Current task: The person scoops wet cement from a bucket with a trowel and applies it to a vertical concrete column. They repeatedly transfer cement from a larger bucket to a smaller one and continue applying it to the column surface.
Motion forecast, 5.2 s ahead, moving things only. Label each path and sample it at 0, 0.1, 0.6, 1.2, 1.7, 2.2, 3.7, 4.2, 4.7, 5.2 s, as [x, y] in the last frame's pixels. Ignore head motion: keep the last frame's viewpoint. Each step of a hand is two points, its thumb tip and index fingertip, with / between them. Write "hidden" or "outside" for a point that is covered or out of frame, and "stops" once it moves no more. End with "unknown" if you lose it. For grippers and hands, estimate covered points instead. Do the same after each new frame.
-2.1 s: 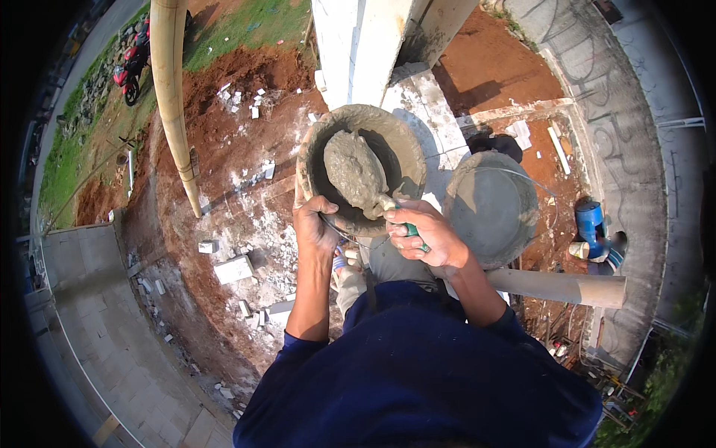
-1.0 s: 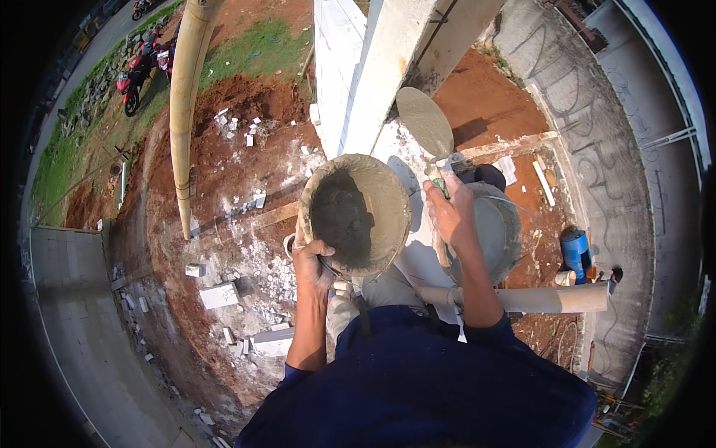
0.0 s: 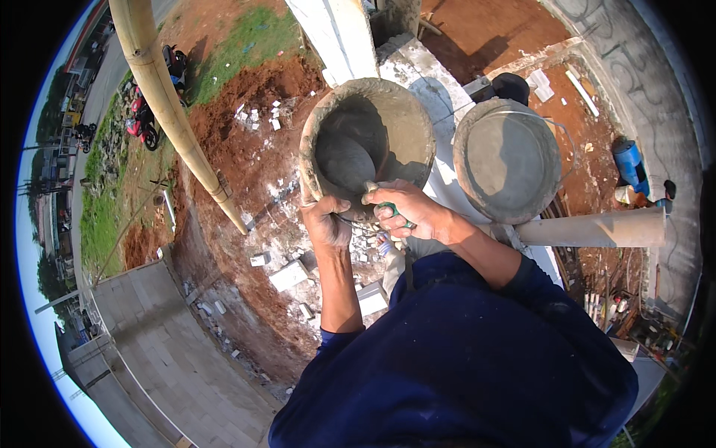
cement-coated beige bucket: [367, 148] [368, 148] [357, 200] [336, 192] [320, 156] [324, 158] [347, 216] [322, 289] [334, 294] [331, 279]
green-handled trowel: [358, 177] [360, 174] [406, 44] [407, 95] [325, 157] [361, 136] [388, 14] [403, 64] [402, 82] [408, 64]
left hand: [342, 202]/[316, 157] [344, 199]/[317, 159] [341, 230]/[322, 209] [326, 233]/[299, 205] [305, 212]/[276, 172] [320, 201]/[293, 156] [333, 242]/[322, 232] [311, 303]/[310, 303] [328, 314]/[326, 312] [329, 299]/[325, 296]
right hand: [372, 197]/[371, 204] [378, 196]/[376, 201] [400, 82]/[400, 85] [405, 137]/[398, 136] [358, 196]/[353, 173] [384, 186]/[384, 160] [386, 45]/[391, 43] [392, 63]/[388, 66] [393, 85]/[389, 88] [400, 66]/[398, 71]

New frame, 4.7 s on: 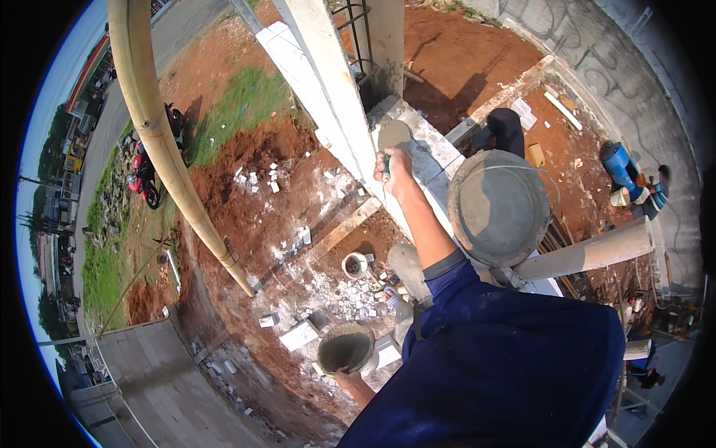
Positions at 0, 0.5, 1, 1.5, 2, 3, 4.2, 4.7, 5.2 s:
cement-coated beige bucket: [347, 349] [342, 335] [346, 341] [299, 369] [223, 346] [211, 332] stops
green-handled trowel: [393, 143] [396, 125] [381, 107] [397, 158] [412, 169] [565, 183] [536, 138] [471, 103] [457, 167]
grey cement bucket with wire handle: [499, 208] [499, 208] [499, 208] [499, 208] [499, 208] [496, 213] [463, 182] [450, 159] [449, 160]
left hand: [342, 369]/[341, 367] [342, 355]/[338, 352] [357, 360]/[349, 361] [299, 366]/[301, 371] [296, 303]/[298, 298] [477, 172]/[468, 158] [421, 174]/[408, 160] [406, 146]/[398, 144] [403, 148]/[398, 147]
right hand: [384, 147]/[381, 151] [389, 128]/[388, 133] [371, 117]/[370, 120] [400, 173]/[395, 170] [412, 223]/[410, 214] [614, 246]/[611, 218] [586, 175]/[581, 154] [517, 125]/[517, 115] [485, 175]/[490, 175]

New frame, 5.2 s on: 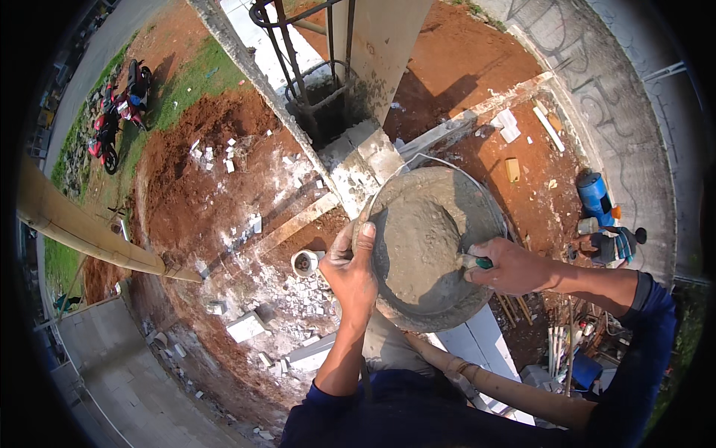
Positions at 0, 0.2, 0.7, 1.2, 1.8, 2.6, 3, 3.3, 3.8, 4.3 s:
green-handled trowel: [436, 253] [437, 249] [474, 227] [384, 38] [468, 210] [447, 258] [446, 168] [369, 60] [500, 205] [486, 211]
left hand: [369, 229]/[364, 217] [367, 226]/[361, 216] [374, 228]/[369, 218] [370, 216]/[369, 212] [383, 206]/[381, 201] [365, 216]/[360, 209] [368, 218]/[364, 211] [368, 216]/[367, 212] [374, 218]/[366, 189] [369, 214]/[359, 200]
right hand: [470, 279]/[475, 269] [476, 280]/[480, 280] [523, 254]/[516, 254] [420, 117]/[441, 114] [500, 245]/[499, 221] [492, 282]/[498, 284] [511, 202]/[517, 211] [415, 112]/[423, 95] [559, 259]/[561, 249] [513, 254]/[515, 234]

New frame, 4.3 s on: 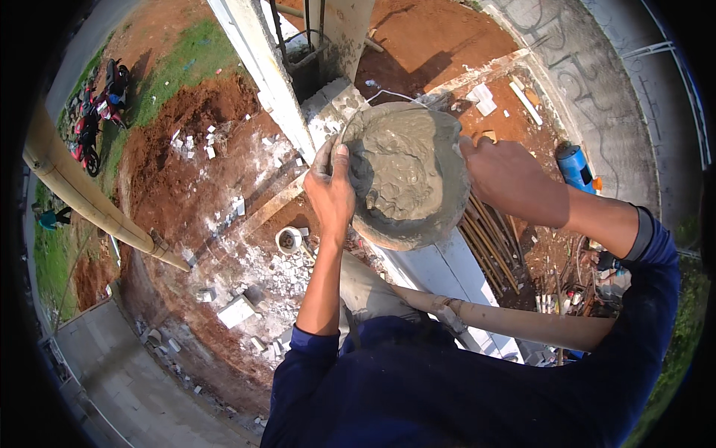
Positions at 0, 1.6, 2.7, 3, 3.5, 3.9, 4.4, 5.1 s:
green-handled trowel: [445, 137] [336, 19] [406, 173] [404, 175] [412, 173] [401, 94] [348, 12] [407, 147]
right hand: [476, 173]/[476, 157] [366, 57]/[375, 53] [428, 196]/[435, 187] [436, 200]/[437, 196] [458, 193]/[458, 195] [465, 110]/[472, 121] [384, 59]/[394, 54] [444, 179]/[441, 169]

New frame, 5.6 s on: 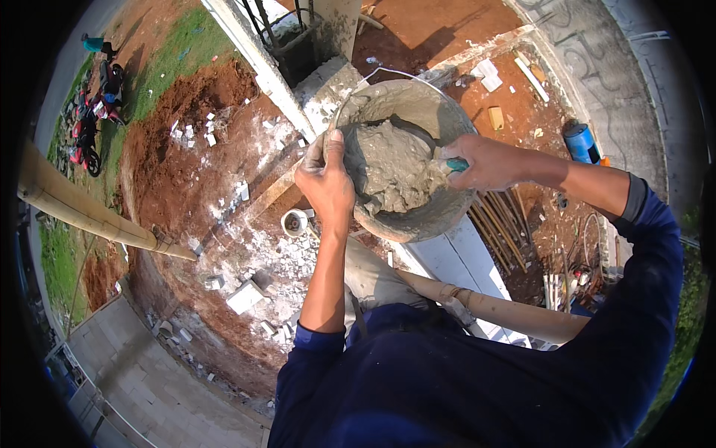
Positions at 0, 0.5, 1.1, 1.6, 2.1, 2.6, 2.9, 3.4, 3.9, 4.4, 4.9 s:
green-handled trowel: [412, 155] [420, 141] [314, 3] [420, 113] [410, 165] [411, 171] [418, 159] [346, 11] [400, 25] [454, 68] [433, 105]
left hand: [335, 134]/[335, 132] [337, 136]/[332, 135] [339, 139]/[334, 138] [341, 146]/[338, 141] [338, 141]/[337, 139] [337, 140]/[338, 137] [338, 139]/[335, 134] [343, 136]/[340, 133] [343, 135]/[332, 127] [354, 141]/[350, 99] [339, 132]/[337, 133]
right hand: [455, 185]/[454, 178] [485, 161]/[479, 162] [367, 47]/[364, 26] [481, 158]/[477, 133] [450, 189]/[451, 184] [461, 196]/[463, 196] [476, 186]/[478, 187] [397, 45]/[401, 42] [475, 71]/[476, 55] [518, 118]/[525, 108] [474, 150]/[465, 130]

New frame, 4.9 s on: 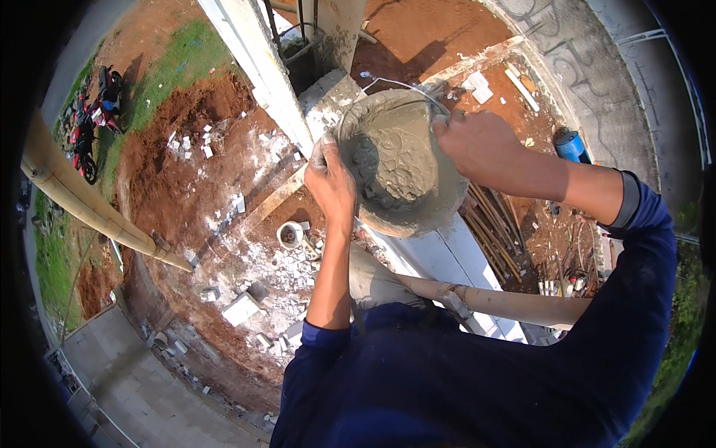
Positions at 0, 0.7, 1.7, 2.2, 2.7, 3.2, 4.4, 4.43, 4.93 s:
green-handled trowel: [423, 112] [421, 177] [355, 35] [390, 21] [404, 134] [410, 180] [330, 5] [332, 5] [415, 120]
right hand: [461, 151]/[452, 133] [460, 192]/[460, 186] [406, 57]/[403, 64] [465, 70]/[467, 60] [444, 172]/[441, 163] [450, 196]/[448, 192] [362, 49]/[373, 41] [364, 50]/[373, 40] [484, 149]/[477, 128]

